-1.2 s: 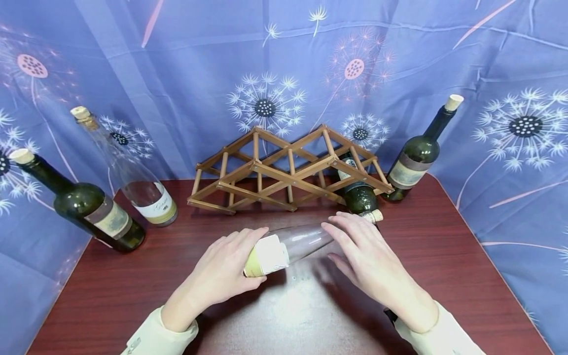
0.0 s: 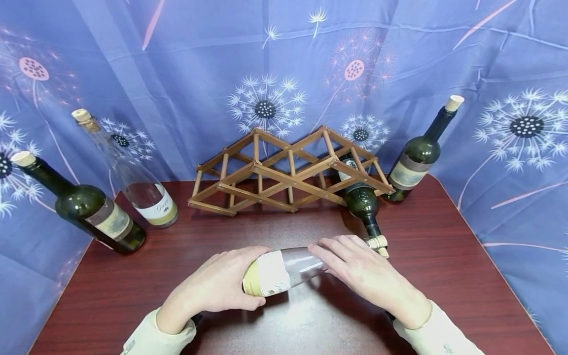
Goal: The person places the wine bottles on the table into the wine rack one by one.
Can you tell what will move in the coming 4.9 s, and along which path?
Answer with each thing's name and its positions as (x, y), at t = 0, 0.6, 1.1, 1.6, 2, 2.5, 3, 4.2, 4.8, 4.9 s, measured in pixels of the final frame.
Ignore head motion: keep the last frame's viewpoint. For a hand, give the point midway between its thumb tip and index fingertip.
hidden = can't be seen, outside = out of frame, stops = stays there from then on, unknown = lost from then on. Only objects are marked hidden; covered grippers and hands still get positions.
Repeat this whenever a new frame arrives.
clear glass wine bottle with white and yellow label: (295, 267) (298, 264) (307, 255) (324, 245) (339, 236) (353, 227) (365, 221) (376, 214) stops
left hand: (272, 278) (271, 268) (268, 258) (262, 247) (259, 247) (253, 246) (250, 248) (246, 250) stops
right hand: (320, 258) (327, 259) (337, 254) (356, 248) (370, 243) (384, 240) (395, 237) (406, 234) stops

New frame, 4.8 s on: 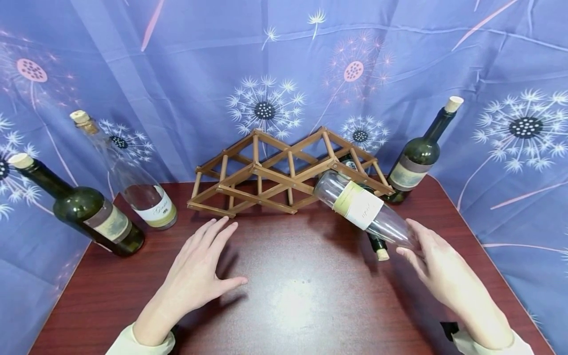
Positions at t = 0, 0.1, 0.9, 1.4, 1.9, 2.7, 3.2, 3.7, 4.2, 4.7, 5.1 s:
clear glass wine bottle with white and yellow label: (375, 215) (375, 215) (371, 219) (363, 220) (357, 219) (348, 213) (342, 204) (336, 196) (333, 192) (329, 188) (328, 186)
right hand: (405, 237) (404, 238) (396, 247) (389, 247) (380, 249) (362, 234) (355, 225) (347, 217) (344, 210) (342, 206) (341, 205)

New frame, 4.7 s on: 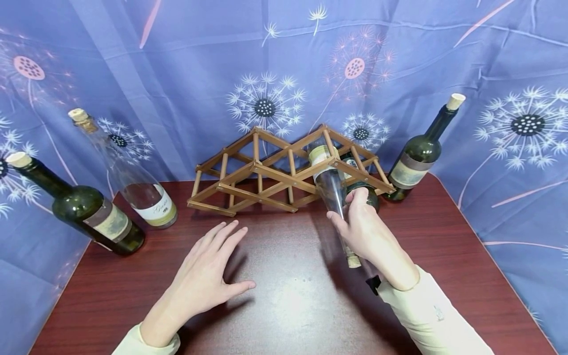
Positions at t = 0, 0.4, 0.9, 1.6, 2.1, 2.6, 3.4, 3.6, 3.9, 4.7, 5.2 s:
right hand: (343, 204) (342, 204) (340, 200) (340, 200) (343, 200) (354, 195) (380, 187) (387, 186) (396, 186) (425, 174) (424, 169)

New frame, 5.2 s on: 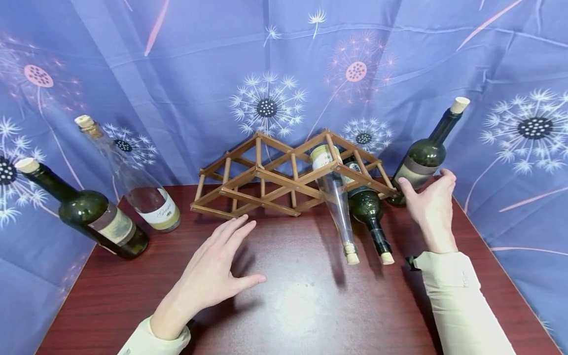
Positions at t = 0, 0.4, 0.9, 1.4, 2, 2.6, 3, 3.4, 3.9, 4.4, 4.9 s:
dark green wine bottle with cork: (423, 158) (424, 158) (424, 158) (425, 159) (435, 155) (446, 148) (449, 144) (447, 141) (440, 140) (425, 142) (404, 147)
right hand: (428, 173) (423, 172) (419, 172) (420, 173) (432, 170) (439, 163) (437, 162) (431, 160) (427, 162) (420, 162) (412, 167)

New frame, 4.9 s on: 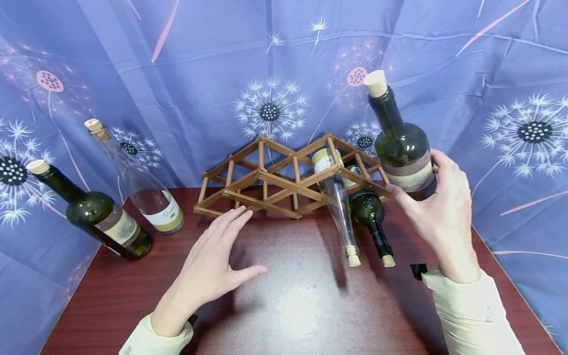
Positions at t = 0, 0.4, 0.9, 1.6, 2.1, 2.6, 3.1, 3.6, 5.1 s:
dark green wine bottle with cork: (403, 150) (384, 156) (365, 165) (344, 178) (333, 189) (322, 200) (312, 209) (304, 217) (287, 235)
left hand: (262, 240) (262, 239) (260, 238) (255, 233) (251, 230) (250, 229) (254, 229) (266, 229) (270, 233)
right hand: (412, 170) (401, 173) (391, 180) (378, 188) (369, 195) (359, 202) (351, 208) (345, 215) (325, 233)

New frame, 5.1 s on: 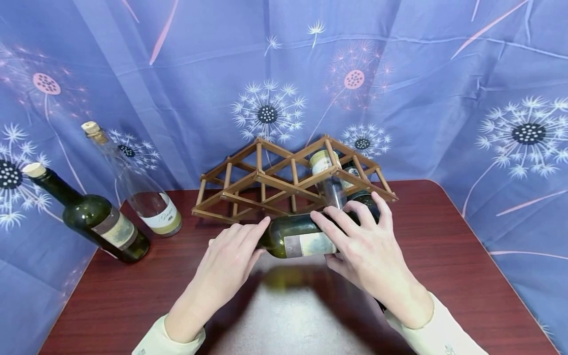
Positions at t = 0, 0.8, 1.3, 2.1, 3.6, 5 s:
dark green wine bottle with cork: (286, 237) (280, 238) (272, 239) (265, 242) (253, 251) (255, 245)
left hand: (269, 235) (262, 239) (253, 241) (244, 246) (229, 262) (235, 262)
right hand: (324, 234) (325, 234) (330, 230) (335, 227) (381, 201) (391, 199)

